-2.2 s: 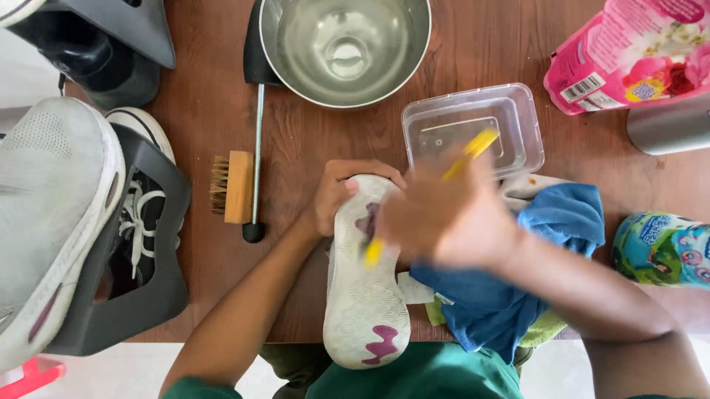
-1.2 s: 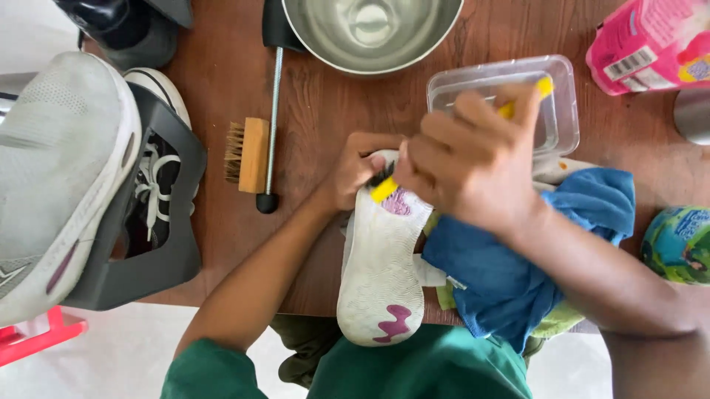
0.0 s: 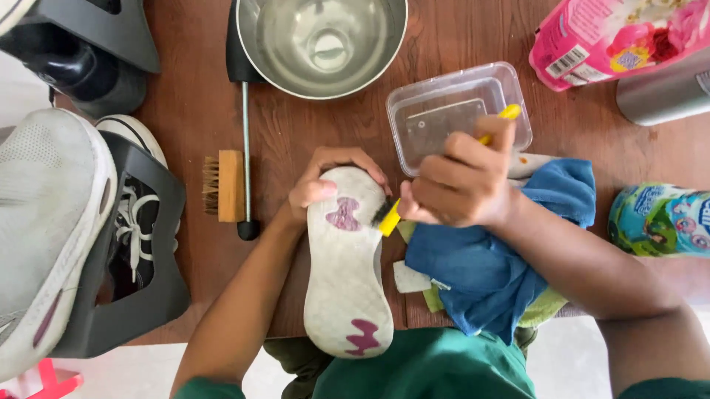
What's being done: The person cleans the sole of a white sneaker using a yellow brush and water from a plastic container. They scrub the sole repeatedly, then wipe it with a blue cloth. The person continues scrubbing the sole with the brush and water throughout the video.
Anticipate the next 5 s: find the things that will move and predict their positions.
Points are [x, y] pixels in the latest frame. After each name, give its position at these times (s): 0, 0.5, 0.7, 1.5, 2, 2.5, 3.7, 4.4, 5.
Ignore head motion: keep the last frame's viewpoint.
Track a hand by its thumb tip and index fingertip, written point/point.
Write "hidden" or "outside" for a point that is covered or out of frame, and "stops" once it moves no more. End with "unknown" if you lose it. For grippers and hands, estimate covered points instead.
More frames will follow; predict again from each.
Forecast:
white sneaker with purple sole marks: [346, 264] [341, 271] [343, 273] [347, 270] [347, 277] [354, 277] stops
yellow brush: [448, 170] [420, 220] [436, 171] [439, 176] [405, 228] [443, 150] [441, 166] [430, 189] [438, 177]
left hand: [333, 194]/[388, 182] [351, 183]/[396, 194] [358, 168]/[399, 188] [362, 181]/[395, 196] [360, 181]/[391, 195] [364, 178]/[385, 197] [363, 177]/[393, 193] stops
right hand: [393, 243]/[411, 251] [388, 230]/[410, 234] [387, 186]/[421, 199] [388, 208]/[414, 226] [364, 226]/[400, 232] [399, 154]/[425, 185] [400, 177]/[424, 203] [389, 193]/[416, 215] [391, 180]/[419, 203]

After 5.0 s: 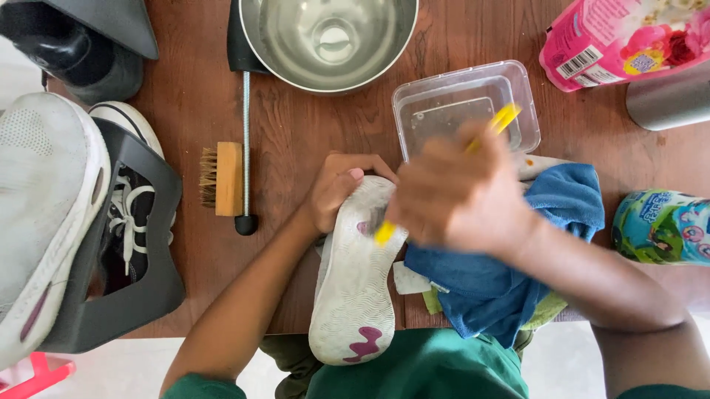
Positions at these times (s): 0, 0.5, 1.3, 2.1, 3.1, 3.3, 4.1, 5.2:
yellow brush: [446, 175] [462, 156] [458, 169] [422, 200] [430, 175] [420, 196] [452, 160] [466, 173]
left hand: [364, 169]/[397, 192] [367, 169]/[398, 188] [368, 171]/[398, 193] [366, 173]/[396, 193] [364, 171]/[392, 192] [363, 171]/[392, 191] [363, 199]/[404, 178] [373, 206]/[404, 193]
right hand: [397, 177]/[425, 201] [406, 163]/[432, 193] [407, 176]/[432, 206] [377, 210]/[411, 220] [386, 181]/[416, 205] [382, 193]/[412, 211] [403, 177]/[437, 183] [431, 190]/[447, 223]

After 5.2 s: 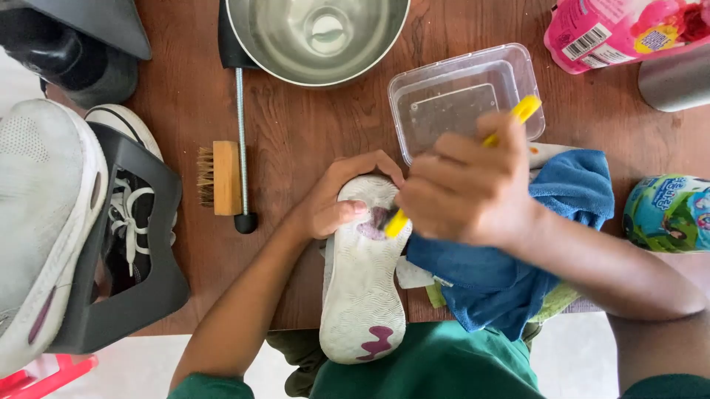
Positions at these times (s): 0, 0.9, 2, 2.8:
yellow brush: [461, 166] [433, 169] [433, 175] [434, 147]
left hand: [367, 204]/[400, 188] [317, 190]/[399, 183] [328, 195]/[398, 167] [324, 198]/[388, 165]
right hand: [426, 186]/[443, 219] [399, 174]/[423, 200] [419, 177]/[425, 204] [397, 158]/[423, 184]

